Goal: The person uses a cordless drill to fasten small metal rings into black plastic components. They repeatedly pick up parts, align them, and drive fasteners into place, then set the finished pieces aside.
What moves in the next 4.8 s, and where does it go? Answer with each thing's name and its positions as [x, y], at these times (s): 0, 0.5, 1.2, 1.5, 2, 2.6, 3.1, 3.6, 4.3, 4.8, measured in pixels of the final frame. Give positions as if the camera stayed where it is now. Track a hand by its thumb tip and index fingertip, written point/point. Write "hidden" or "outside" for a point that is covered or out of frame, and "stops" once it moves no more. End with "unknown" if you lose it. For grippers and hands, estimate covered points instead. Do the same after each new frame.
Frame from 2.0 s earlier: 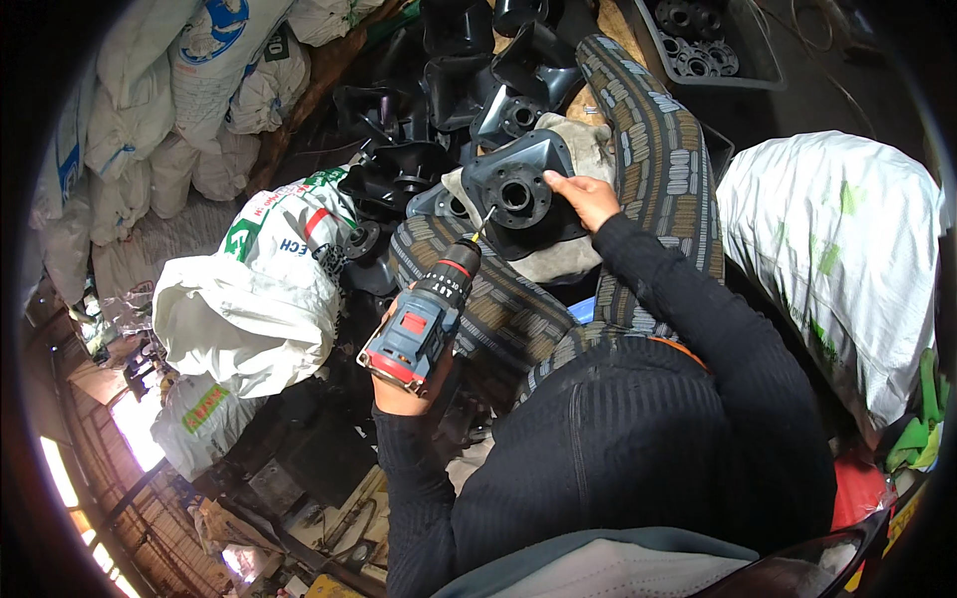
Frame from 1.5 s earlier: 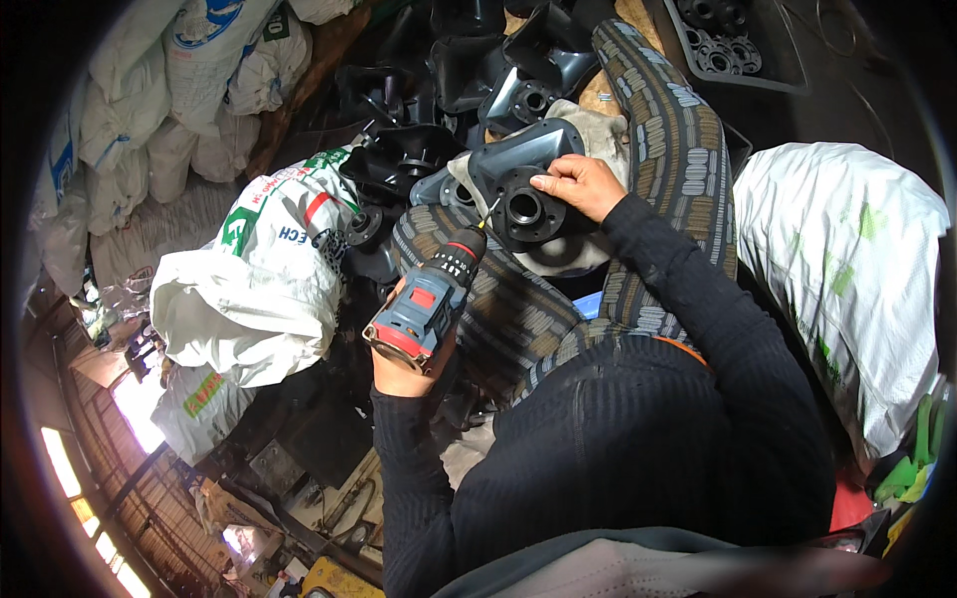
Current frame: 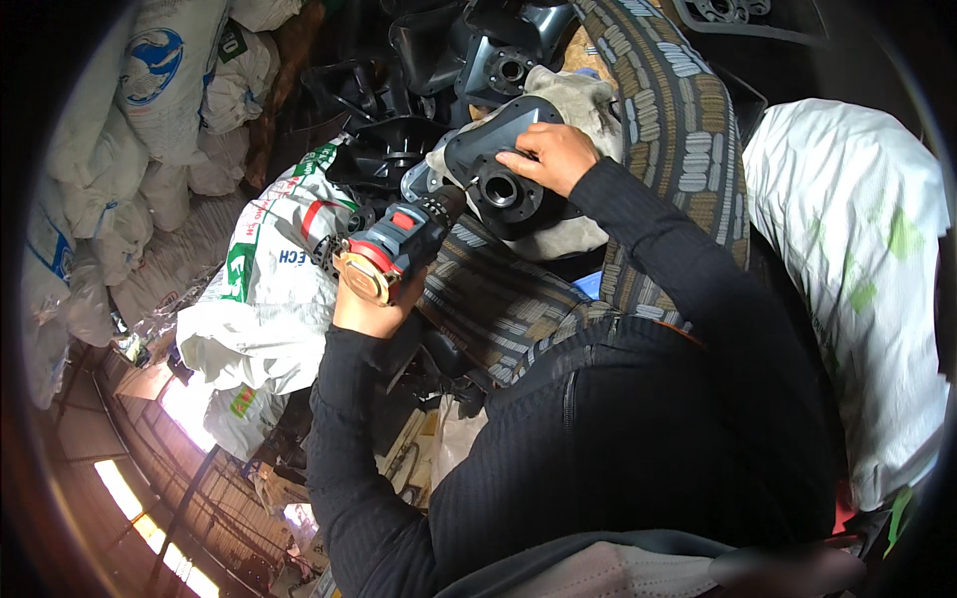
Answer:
blue and red cordless drill: [398, 239] [420, 243] [467, 350] [451, 351] [475, 366] [463, 364] [428, 307] [433, 236] [464, 222] [446, 293]
handful of silver screws: hidden hidden [581, 248] [579, 248] [562, 249] [581, 260] hidden hidden hidden [575, 166]
left hand: [423, 282]/[406, 238] [432, 280]/[417, 233] [492, 361]/[495, 348] [476, 368]/[476, 351] [480, 374]/[476, 339] [470, 364]/[474, 344] [448, 330]/[442, 301] [444, 277]/[429, 220] [459, 260]/[461, 207] [472, 323]/[469, 281]
right hand: [502, 159]/[527, 157] [508, 164]/[536, 164] [572, 222]/[529, 211] [565, 223]/[528, 221] [547, 244]/[537, 237] [546, 251]/[542, 259] [543, 142]/[543, 151] [526, 156]/[551, 174] [523, 163]/[542, 180] [571, 151]/[555, 147]

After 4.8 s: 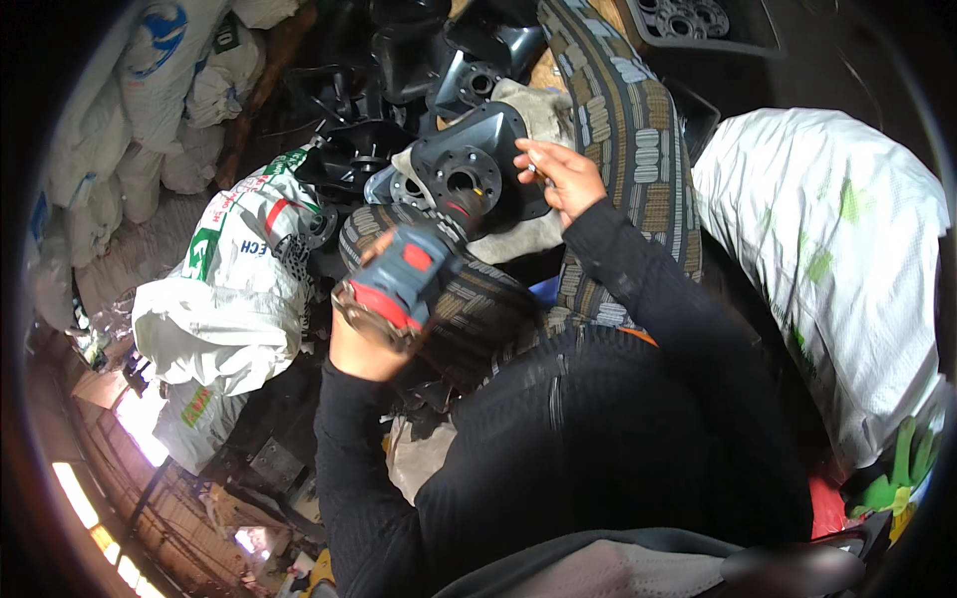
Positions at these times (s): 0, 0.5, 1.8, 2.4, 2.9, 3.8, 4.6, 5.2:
blue and red cordless drill: [404, 272] [429, 319] [425, 263] [437, 269] [440, 270] [432, 325] [405, 333] [434, 345]
handful of silver screws: [535, 169] [544, 226] [526, 184] [524, 180] [524, 189] [547, 208] [530, 248] [521, 251]
left hand: [428, 306]/[427, 260] [447, 339]/[446, 307] [434, 294]/[439, 254] [443, 300]/[445, 258] [456, 291]/[448, 254] [455, 347]/[457, 323] [434, 355]/[428, 332] [442, 361]/[417, 302]
right hand: [532, 153]/[517, 151] [524, 207]/[512, 193] [485, 181]/[493, 190] [486, 177]/[492, 185] [486, 184]/[492, 193] [547, 167]/[514, 172] [510, 223]/[492, 224] [496, 220]/[489, 226]

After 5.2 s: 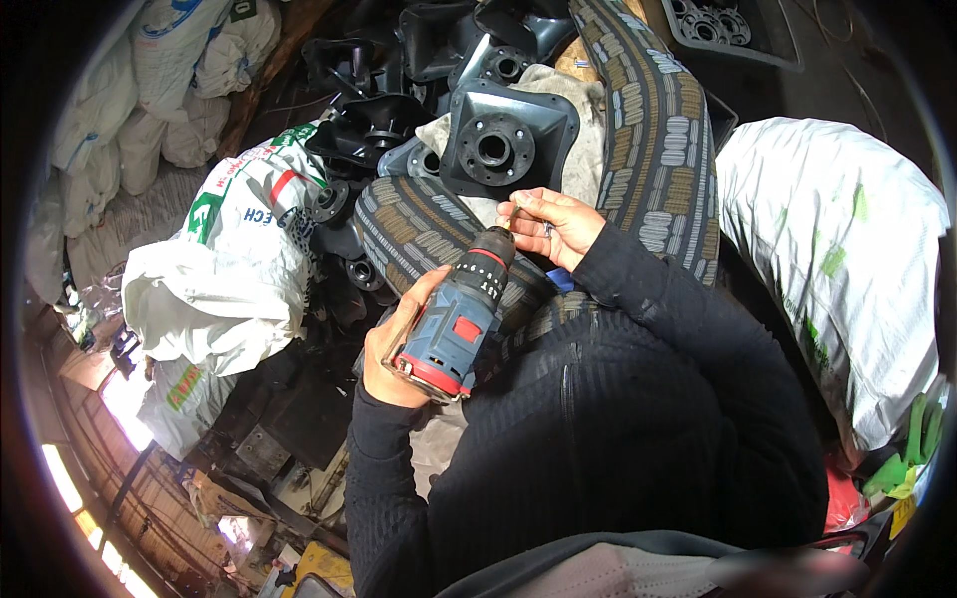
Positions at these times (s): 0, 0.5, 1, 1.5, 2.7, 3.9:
blue and red cordless drill: [456, 320] [387, 261] [394, 234] [411, 234] [455, 253] [465, 242]
handful of silver screws: [547, 229] [547, 203] [547, 181] [547, 160] hidden hidden
left hand: [462, 337]/[440, 273] [421, 286]/[416, 265] [406, 261]/[409, 231] [410, 263]/[422, 220] [457, 292]/[455, 261] [448, 277]/[466, 185]
right hand: [523, 195]/[515, 201] [558, 148]/[544, 156] [508, 143]/[531, 166] [510, 153]/[535, 175] stops

